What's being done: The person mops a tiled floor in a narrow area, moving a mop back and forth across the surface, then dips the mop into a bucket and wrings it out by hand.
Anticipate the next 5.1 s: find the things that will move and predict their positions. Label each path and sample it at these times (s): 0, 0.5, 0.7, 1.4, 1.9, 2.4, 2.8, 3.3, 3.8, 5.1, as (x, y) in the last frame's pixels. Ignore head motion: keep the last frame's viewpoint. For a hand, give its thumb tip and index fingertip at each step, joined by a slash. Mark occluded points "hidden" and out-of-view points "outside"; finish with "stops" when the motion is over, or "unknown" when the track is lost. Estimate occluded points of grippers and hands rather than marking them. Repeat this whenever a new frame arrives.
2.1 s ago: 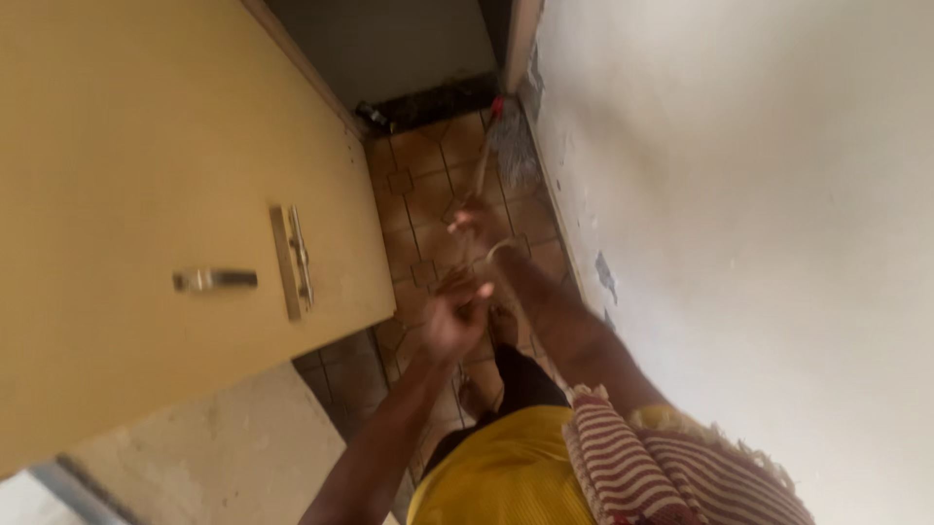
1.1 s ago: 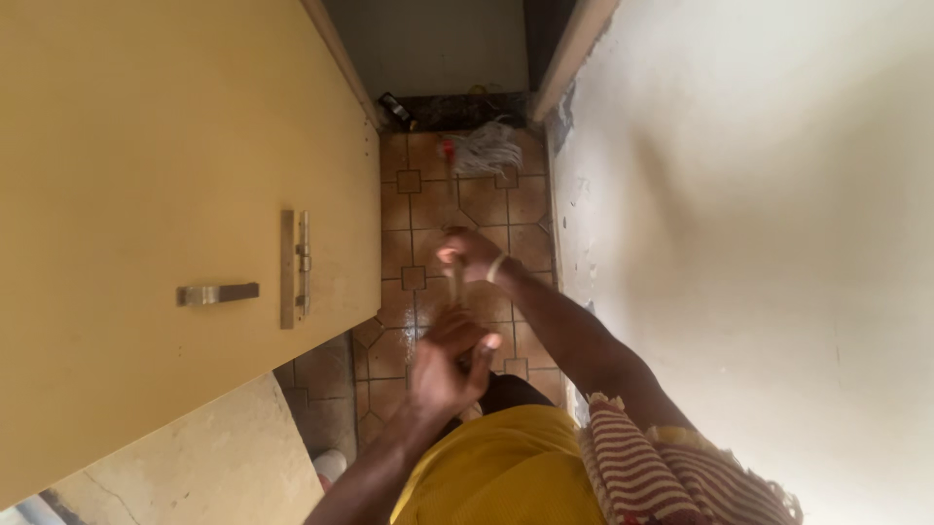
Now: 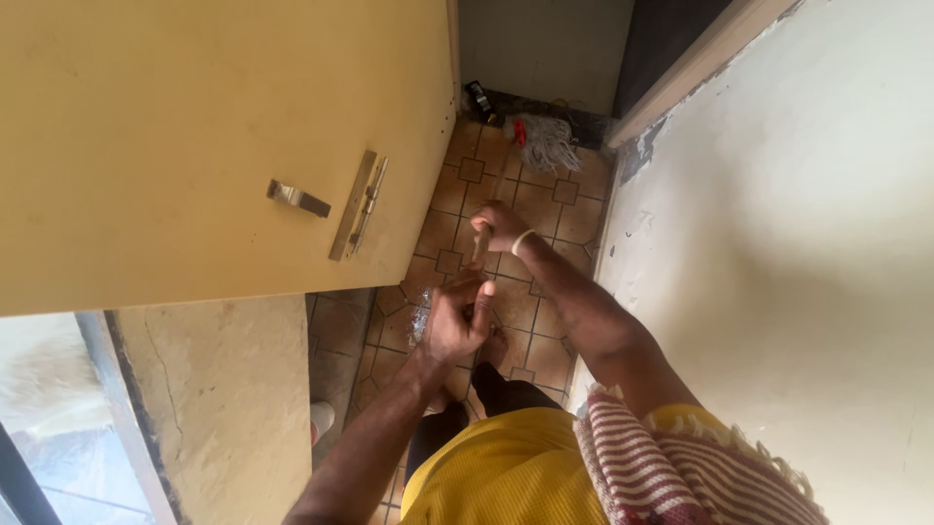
string mop with wooden handle: (496, 191) (457, 220) (444, 236) (428, 276) (485, 317) (399, 401) (527, 347) outside (478, 423) outside
left hand: (488, 289)/(480, 317) (470, 324)/(469, 348) (468, 353)/(468, 377) (462, 411)/(451, 440) (459, 454)/(446, 467) outside (481, 467)/(465, 491) outside outside outside
right hand: (477, 245)/(489, 240) (451, 268)/(458, 266) (446, 289)/(449, 292) (437, 329)/(444, 322) (470, 341)/(482, 341) (411, 424)/(420, 422) (500, 371)/(508, 367) (474, 496)/(486, 501) (454, 425)/(465, 439) (334, 489)/(275, 482)

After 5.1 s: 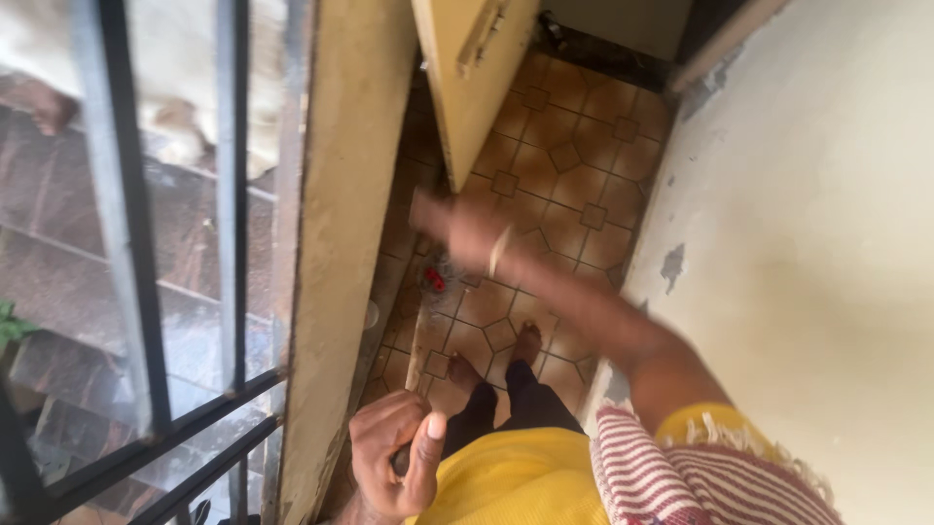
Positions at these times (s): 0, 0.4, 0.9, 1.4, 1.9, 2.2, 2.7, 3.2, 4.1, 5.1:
string mop with wooden handle: (419, 338) (361, 338) (336, 322) (441, 207) (490, 113) (478, 181) (438, 455) (470, 345) (519, 383) outside
yellow door with metal handle and bolt: (473, 73) (465, 77) (558, 170) stops
left hand: (443, 414)/(423, 452) (367, 419)/(357, 446) (331, 394)/(323, 421) (461, 269)/(450, 301) (503, 195)/(504, 209) (531, 279)/(527, 299) outside (473, 498)/outside outside outside
right hand: (457, 238)/(411, 210) (438, 58)/(429, 41) (465, 271)/(452, 230) (434, 251)/(433, 253) (484, 164)/(478, 142) (475, 216)/(475, 216) (438, 438)/(445, 436) (449, 362)/(456, 371) (489, 379)/(493, 383) outside

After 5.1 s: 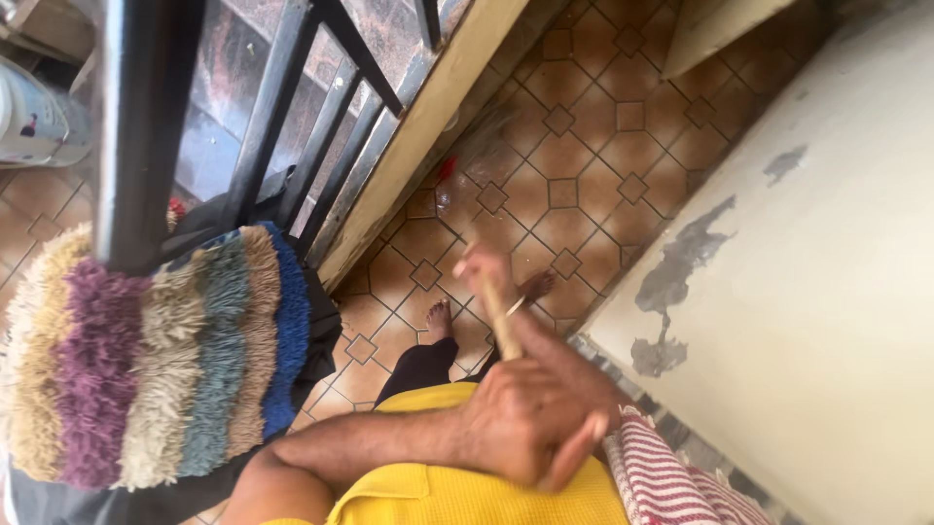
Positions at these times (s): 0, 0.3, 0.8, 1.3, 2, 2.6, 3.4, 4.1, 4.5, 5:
string mop with wooden handle: (471, 238) (480, 265) (577, 252) (612, 301) (692, 316) (614, 375) (539, 369) (486, 415) (411, 422) (415, 434)
left hand: (591, 412)/(565, 431) (570, 488)/(516, 481) (582, 390)/(544, 404) (650, 502)/(606, 500) (685, 480)/(640, 475) (568, 513)/(541, 512) (464, 454)/(434, 464) outside outside outside
right hand: (457, 269)/(464, 274) (471, 291)/(484, 296) (525, 260)/(525, 258) (550, 299)/(548, 300) (624, 304)/(621, 316) (567, 350)/(569, 364) (495, 342)/(517, 337) (499, 371)/(498, 369) (421, 379)/(420, 378) (419, 394)/(429, 390)

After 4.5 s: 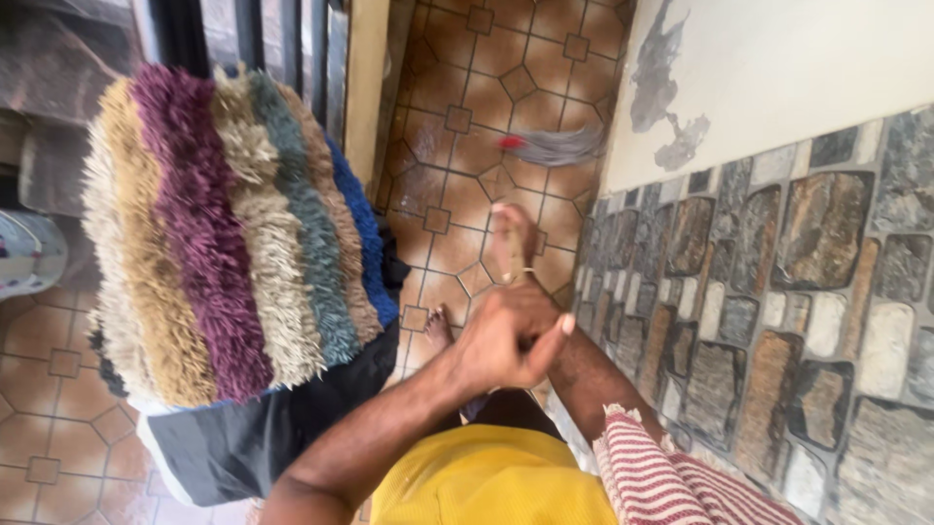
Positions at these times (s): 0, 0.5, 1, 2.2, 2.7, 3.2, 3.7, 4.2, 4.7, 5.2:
string mop with wooden handle: (509, 204) (518, 222) (467, 384) (508, 413) (629, 342) (626, 416) (600, 422) outside (509, 501) outside
left hand: (564, 322)/(537, 339) (578, 358)/(550, 376) outside outside (625, 444)/(600, 476) outside outside outside outside outside
right hand: (491, 220)/(490, 223) (497, 236)/(504, 229) (459, 391)/(464, 389) (473, 410)/(473, 409) (571, 324)/(580, 331) (561, 386)/(568, 391) (543, 400)/(552, 402) (482, 488)/(485, 494) (464, 449)/(480, 451) outside

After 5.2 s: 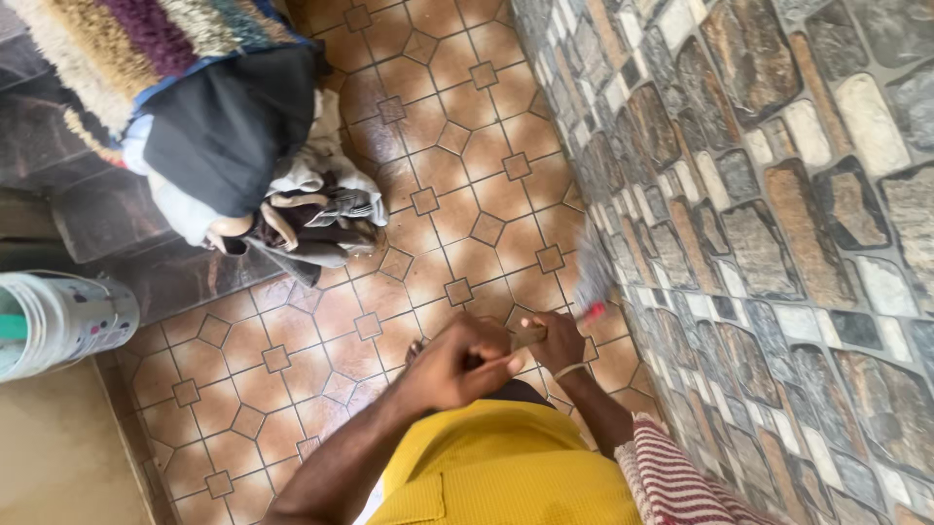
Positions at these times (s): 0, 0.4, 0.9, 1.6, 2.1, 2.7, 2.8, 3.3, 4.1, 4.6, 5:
string mop with wooden handle: (562, 324) (464, 197) (404, 305) (549, 417) (498, 393) outside outside outside outside outside outside
left hand: (518, 359)/(470, 371) (404, 279)/(390, 319) (411, 441)/(384, 475) (455, 492)/(428, 504) outside outside outside outside outside outside outside
right hand: (524, 324)/(534, 328) (439, 212)/(450, 215) (406, 334)/(421, 333) (511, 377)/(514, 377) (432, 371)/(441, 375) outside outside outside outside (293, 477)/(300, 490) outside

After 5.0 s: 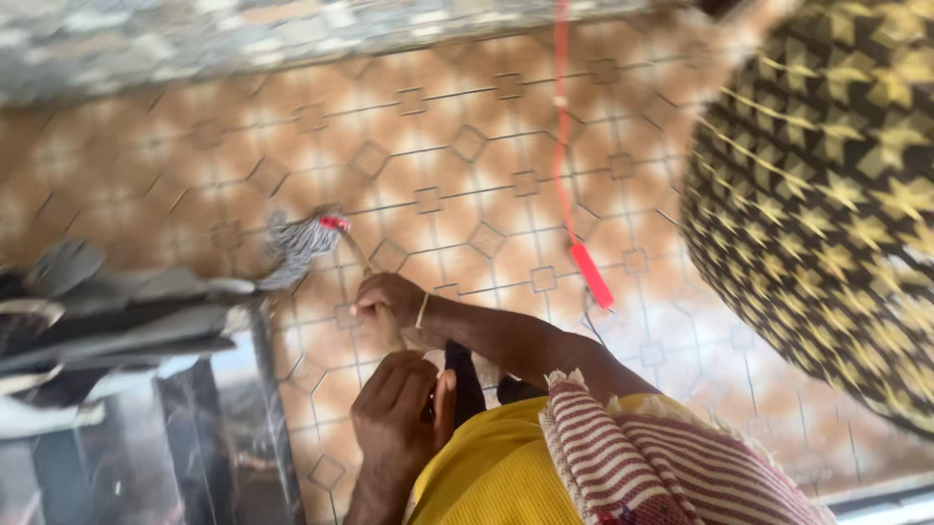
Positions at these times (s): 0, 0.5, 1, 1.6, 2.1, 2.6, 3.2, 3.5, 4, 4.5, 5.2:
string mop with wooden handle: (363, 265) (621, 283) (545, 328) (399, 417) (593, 231) (566, 315) (363, 515) (352, 504) outside outside outside
left hand: (450, 368)/(436, 380) (585, 402)/(569, 417) (506, 478)/(509, 491) outside (554, 304)/(559, 304) (460, 369)/(465, 387) outside outside outside outside outside
right hand: (362, 319)/(380, 315) (559, 299)/(566, 311) (489, 343)/(495, 347) (396, 458)/(396, 454) (545, 234)/(548, 236) (500, 309)/(505, 312) outside (383, 471)/(384, 462) outside outside outside

